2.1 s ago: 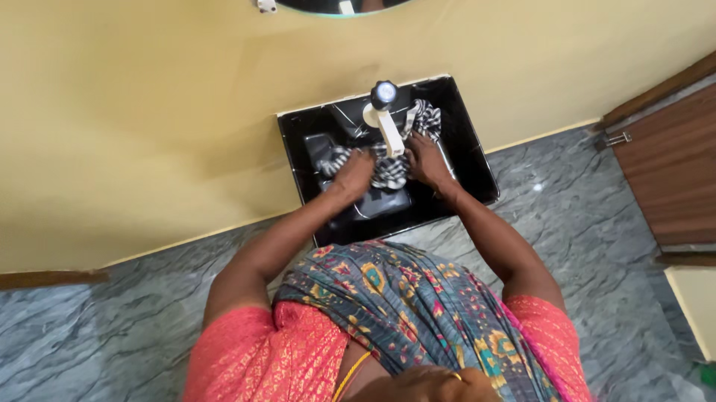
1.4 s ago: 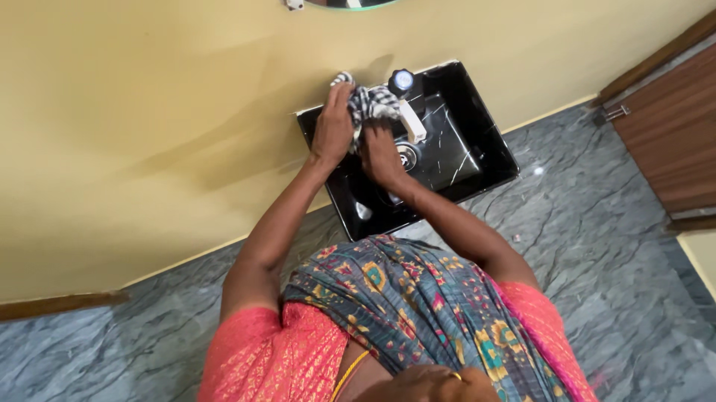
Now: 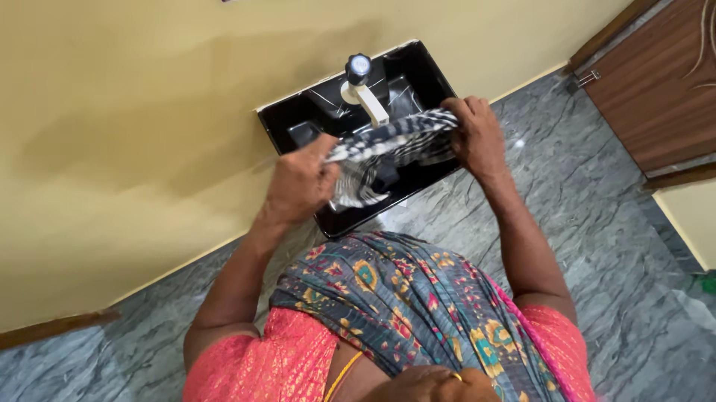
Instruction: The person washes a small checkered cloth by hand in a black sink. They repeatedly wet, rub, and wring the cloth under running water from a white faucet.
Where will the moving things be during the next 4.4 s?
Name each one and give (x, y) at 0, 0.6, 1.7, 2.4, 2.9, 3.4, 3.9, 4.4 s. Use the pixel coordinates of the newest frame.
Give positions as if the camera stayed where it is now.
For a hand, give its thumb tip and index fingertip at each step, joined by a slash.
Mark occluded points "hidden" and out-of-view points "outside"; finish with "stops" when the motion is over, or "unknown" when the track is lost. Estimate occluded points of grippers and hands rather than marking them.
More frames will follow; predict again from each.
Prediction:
black and white checkered cloth: (389, 143) (370, 129) (364, 138) (367, 133) (352, 153) (401, 160) (428, 156) (427, 107)
left hand: (332, 162)/(336, 148) (287, 146)/(298, 125) (375, 174)/(363, 146) (377, 172)/(372, 148) (345, 181)/(344, 162) (392, 196)/(386, 197) (416, 191)/(423, 175) (424, 149)/(430, 135)
right hand: (459, 130)/(449, 110) (445, 119)/(441, 100) (365, 145)/(376, 109) (373, 133)/(381, 100) (353, 187)/(357, 153) (414, 168)/(416, 141) (448, 153)/(445, 144) (452, 98)/(444, 75)

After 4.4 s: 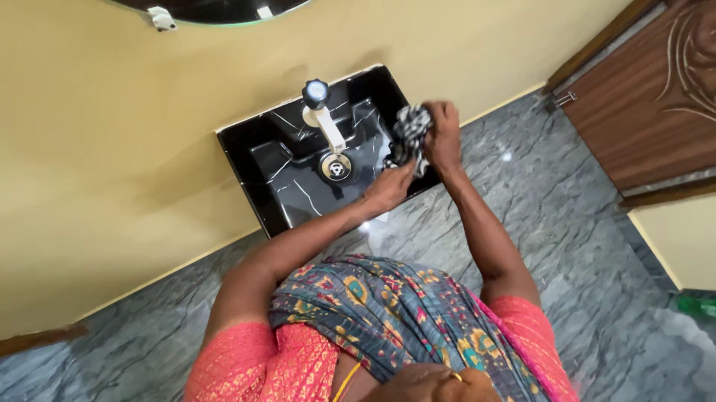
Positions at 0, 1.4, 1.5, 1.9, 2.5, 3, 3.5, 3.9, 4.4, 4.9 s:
black and white checkered cloth: (409, 135) (439, 178) (436, 184) (413, 210) (397, 218) (372, 176) (373, 184) (355, 178) (390, 159) (398, 126)
left hand: (408, 175)/(414, 161) (419, 203)/(432, 189) (415, 210)/(429, 197) (392, 240)/(410, 229) (366, 231)/(370, 221) (359, 186)/(356, 172) (370, 215)/(372, 204) (368, 222)/(362, 199) (395, 189)/(399, 161) (396, 164)/(395, 137)
right hand: (434, 127)/(425, 105) (436, 186)/(418, 191) (432, 193)/(414, 196) (415, 223)/(398, 219) (403, 247)/(410, 235) (391, 180)/(378, 159) (410, 222)/(400, 201) (378, 221)/(374, 187) (408, 173)/(407, 144) (398, 136)/(396, 111)

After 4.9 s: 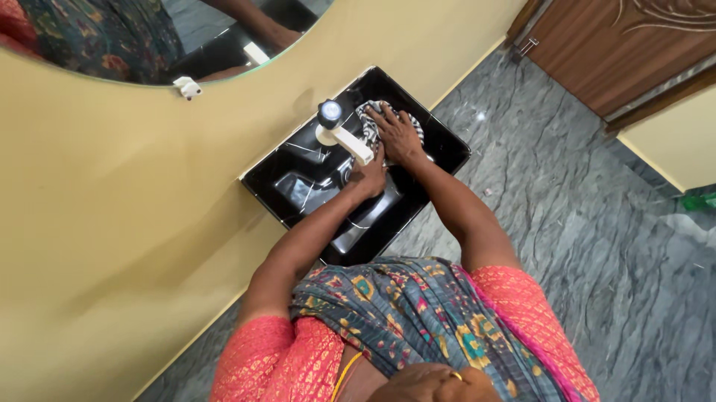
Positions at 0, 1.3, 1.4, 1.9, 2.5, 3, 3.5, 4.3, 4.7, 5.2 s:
black and white checkered cloth: (378, 132) (370, 185) (372, 174) (358, 153) (293, 155) (297, 166) (277, 132) (292, 158) (326, 166) (329, 114)
left hand: (386, 169)/(379, 143) (383, 227)/(382, 220) (383, 218)/(383, 204) (364, 185)/(369, 171) (318, 190)/(309, 184) (313, 192)/(312, 193) (293, 168)/(289, 137) (313, 185)/(304, 166) (339, 191)/(333, 174) (359, 160)/(352, 153)
right hand: (380, 143)/(371, 119) (393, 215)/(383, 191) (391, 205)/(385, 178) (377, 175)/(370, 155) (325, 196)/(309, 173) (330, 186)/(311, 176) (307, 169)/(295, 135) (328, 171)/(300, 163) (361, 165)/(345, 164) (343, 132)/(318, 112)

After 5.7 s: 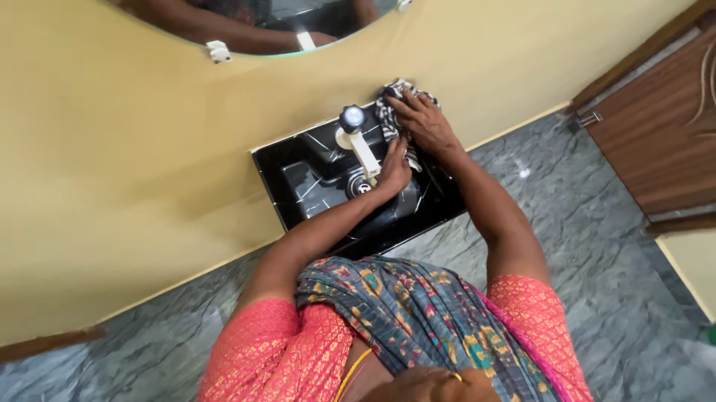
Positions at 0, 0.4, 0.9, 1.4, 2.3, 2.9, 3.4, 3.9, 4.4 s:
black and white checkered cloth: (399, 115) (415, 140) (407, 158) (381, 184) (451, 199) (424, 224) (440, 202) (467, 180) (449, 146)
left hand: (402, 161)/(404, 133) (414, 182)/(424, 174) (385, 199)/(394, 187) (357, 199)/(354, 203) (425, 208)/(431, 201) (422, 254)/(426, 229) (444, 223)/(447, 203) (472, 153)/(471, 147) (438, 100)/(441, 90)
right hand: (405, 127)/(399, 118) (424, 169)/(426, 156) (408, 190)/(404, 168) (393, 212)/(374, 199) (458, 227)/(451, 208) (421, 260)/(414, 249) (445, 233)/(435, 219) (479, 166)/(487, 148) (469, 147)/(468, 123)

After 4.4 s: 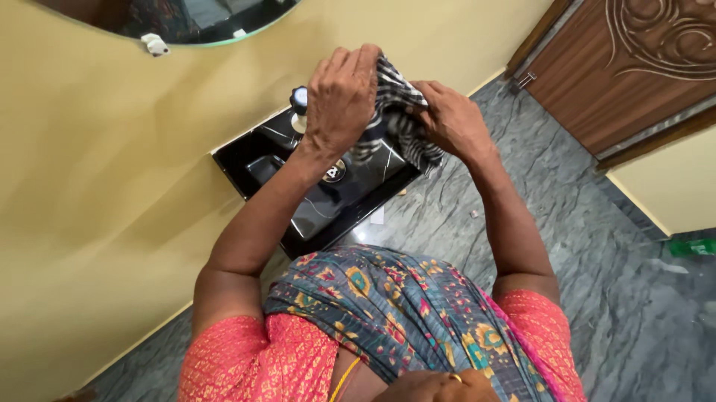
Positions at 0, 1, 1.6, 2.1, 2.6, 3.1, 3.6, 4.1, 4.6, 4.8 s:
black and white checkered cloth: (394, 109) (406, 146) (387, 136) (385, 130) (424, 165) (413, 175) (386, 199) (370, 177) (378, 176) (398, 153)
left hand: (374, 65)/(375, 54) (402, 110)/(403, 102) (388, 107)/(392, 91) (383, 105)/(385, 98) (444, 155)/(446, 150) (430, 205)/(435, 196) (384, 211)/(392, 187) (359, 181)/(364, 170) (369, 187)/(373, 165) (382, 171)/(386, 155)
right hand: (414, 108)/(409, 85) (446, 145)/(455, 118) (402, 132)/(396, 105) (396, 119)/(397, 93) (444, 162)/(451, 149) (396, 212)/(403, 198) (403, 205)/(403, 191) (397, 176)/(387, 156) (391, 185)/(380, 173) (411, 140)/(405, 129)

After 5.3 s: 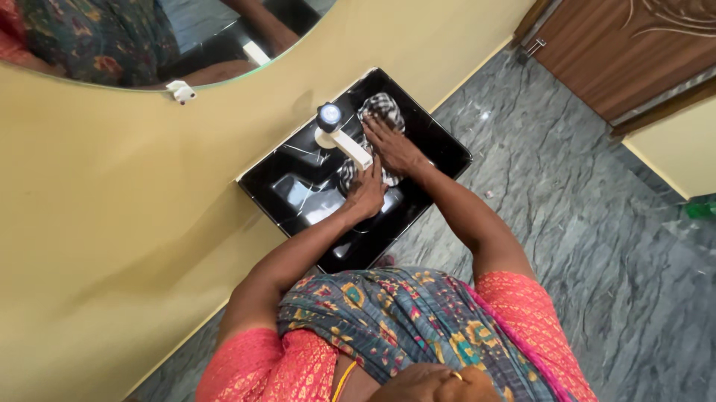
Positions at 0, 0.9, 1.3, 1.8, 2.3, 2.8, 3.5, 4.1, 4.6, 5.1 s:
black and white checkered cloth: (378, 136) (368, 185) (347, 177) (345, 174) (361, 191) (414, 211) (403, 217) (419, 171) (358, 133) (341, 131)
left hand: (388, 186)/(375, 155) (352, 186)/(359, 186) (344, 185)/(341, 185) (338, 182)/(349, 173) (377, 225)/(360, 192) (389, 239)/(401, 220) (402, 250)/(414, 230) (414, 209)/(421, 188) (371, 177)/(367, 159) (349, 183)/(343, 153)
right hand: (375, 150)/(363, 123) (378, 187)/(375, 176) (363, 197)/(352, 184) (369, 191)/(366, 180) (369, 205)/(360, 193) (431, 223)/(431, 212) (410, 240)/(431, 226) (425, 193)/(424, 176) (378, 165)/(365, 142) (351, 152)/(338, 129)

